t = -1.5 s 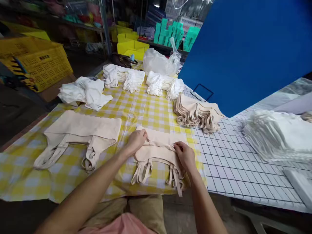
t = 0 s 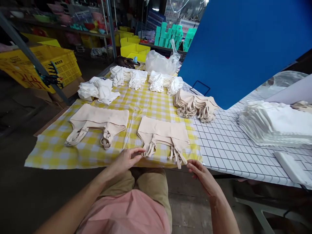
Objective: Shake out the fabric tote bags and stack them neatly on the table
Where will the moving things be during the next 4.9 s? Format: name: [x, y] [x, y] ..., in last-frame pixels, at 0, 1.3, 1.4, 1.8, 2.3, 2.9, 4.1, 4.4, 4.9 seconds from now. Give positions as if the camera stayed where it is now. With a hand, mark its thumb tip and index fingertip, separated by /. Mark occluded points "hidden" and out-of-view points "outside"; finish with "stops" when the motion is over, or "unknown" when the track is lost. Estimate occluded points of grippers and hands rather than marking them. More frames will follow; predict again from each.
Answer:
beige strapped fabric piece: [164, 131] [163, 131] [163, 131] [168, 122] [144, 112] [104, 121] [105, 118] [100, 116] [100, 116]
left hand: [141, 156]/[146, 152] [144, 120]/[144, 120] [145, 119]/[144, 121] [145, 111]/[145, 113] [88, 88]/[93, 96] [77, 105]/[77, 109] [96, 108]/[93, 103] [149, 139]/[148, 138] [151, 148]/[155, 142]
right hand: [188, 164]/[187, 164] [183, 123]/[181, 126] [182, 123]/[182, 126] [194, 116]/[192, 119] [178, 92]/[180, 100] [122, 112]/[125, 116] [144, 118]/[145, 119] [177, 135]/[177, 138] [178, 144]/[175, 144]

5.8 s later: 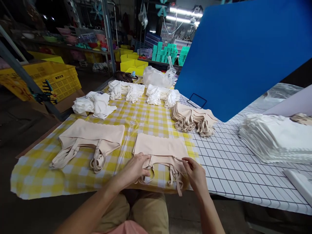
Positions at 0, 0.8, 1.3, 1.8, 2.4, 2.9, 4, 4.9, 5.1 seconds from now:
beige strapped fabric piece: [160, 147] [161, 144] [161, 144] [160, 148] [161, 150] [160, 148] [160, 148] [166, 116] [163, 104]
left hand: [148, 172]/[151, 162] [143, 141]/[142, 145] [142, 141]/[142, 143] [144, 169]/[144, 162] [139, 182]/[145, 173] [141, 141]/[137, 138] [143, 137]/[143, 136] [137, 97]/[136, 105] [131, 81]/[129, 91]
right hand: [183, 161]/[182, 161] [179, 147]/[177, 149] [181, 148]/[181, 150] [188, 173]/[188, 169] [195, 182]/[192, 177] [181, 144]/[181, 143] [180, 142]/[181, 141] unknown

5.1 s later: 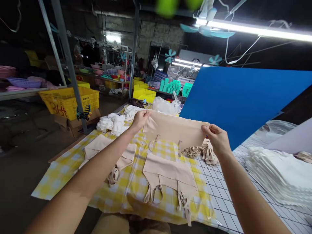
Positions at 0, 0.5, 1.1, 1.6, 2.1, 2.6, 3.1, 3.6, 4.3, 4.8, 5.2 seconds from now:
beige strapped fabric piece: [175, 130] [152, 122] [106, 137] [115, 151] [116, 149] [118, 149] [110, 147] stops
beige strapped fabric piece: [170, 171] [170, 171] [170, 171] [170, 171] [170, 171] [170, 171] [167, 168] [169, 169] [167, 164] stops
left hand: [152, 112]/[149, 118] [126, 103]/[125, 109] [79, 111]/[83, 114] [101, 135]/[100, 139] [101, 134]/[98, 134] [114, 140]/[113, 132] [163, 183]/[159, 178] [160, 181]/[159, 183] [159, 165]/[160, 164] [157, 161]/[158, 162] [156, 160]/[156, 161]
right hand: [201, 126]/[205, 132] [180, 117]/[185, 124] [133, 128]/[137, 134] [135, 147]/[135, 151] [135, 145]/[135, 145] [133, 153]/[133, 147] [179, 180]/[181, 186] [183, 187]/[181, 187] [181, 172]/[179, 176] [178, 169]/[178, 171] [183, 172]/[183, 173]

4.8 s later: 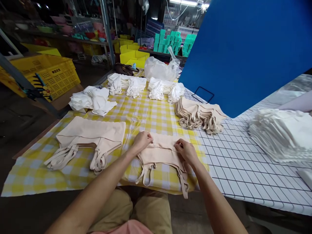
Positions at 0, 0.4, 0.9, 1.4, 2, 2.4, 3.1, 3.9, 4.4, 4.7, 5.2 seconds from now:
beige strapped fabric piece: [164, 142] [165, 143] [165, 148] [164, 150] [165, 149] [165, 147] [163, 147] [161, 146] [161, 146] [160, 146] [168, 121]
left hand: [151, 139]/[152, 141] [149, 140]/[150, 140] [144, 155]/[144, 151] [145, 176]/[145, 169] [145, 177]/[145, 173] [138, 155]/[140, 149] [143, 137]/[141, 136] [142, 135]/[142, 135] [141, 132]/[141, 133] [140, 132]/[141, 132] [136, 109]/[137, 108]
right hand: [176, 144]/[176, 147] [182, 148]/[182, 149] [192, 166]/[192, 163] [196, 173]/[195, 170] [195, 176]/[192, 176] [195, 155]/[193, 157] [185, 141]/[186, 140] [184, 139]/[185, 139] [183, 136]/[182, 139] [183, 138]/[185, 143] [202, 116]/[201, 120]

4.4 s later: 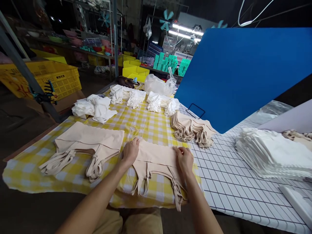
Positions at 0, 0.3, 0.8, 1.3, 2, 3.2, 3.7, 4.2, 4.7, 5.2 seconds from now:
beige strapped fabric piece: [156, 156] [156, 156] [165, 132] [146, 116] [92, 141] [90, 136] stops
beige strapped fabric piece: hidden hidden [160, 159] [160, 159] [160, 159] [160, 159] [160, 157] [161, 155] [161, 153] [161, 153]
left hand: [138, 141]/[139, 142] [138, 140]/[139, 141] [137, 119]/[137, 118] [108, 95]/[112, 98] unknown
right hand: [178, 147]/[177, 150] [178, 148]/[179, 154] [194, 129]/[193, 133] [179, 110]/[179, 115] [115, 131]/[119, 137] [176, 167]/[176, 171] [174, 176]/[174, 180] [178, 165]/[175, 167] [176, 159]/[174, 161] [177, 159]/[175, 161]

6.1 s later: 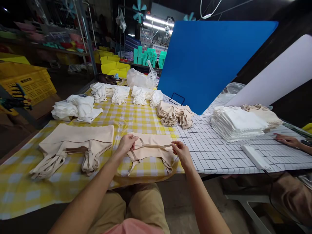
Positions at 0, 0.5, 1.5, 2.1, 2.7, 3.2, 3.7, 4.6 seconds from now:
beige strapped fabric piece: [153, 141] [150, 143] [149, 146] [149, 147] [152, 145] [150, 145] [154, 140] [127, 110]
left hand: [139, 137]/[136, 141] [136, 145]/[137, 148] [140, 181]/[142, 184] [138, 175]/[141, 179] [133, 146]/[132, 147] [132, 139]/[131, 138] [133, 132]/[132, 134] [87, 93]/[89, 97]
right hand: [172, 143]/[171, 144] [180, 150]/[180, 150] [178, 171]/[176, 171] [179, 169]/[178, 167] [176, 148]/[176, 150] [169, 137]/[169, 140] [176, 133]/[176, 137] [160, 96]/[162, 101]

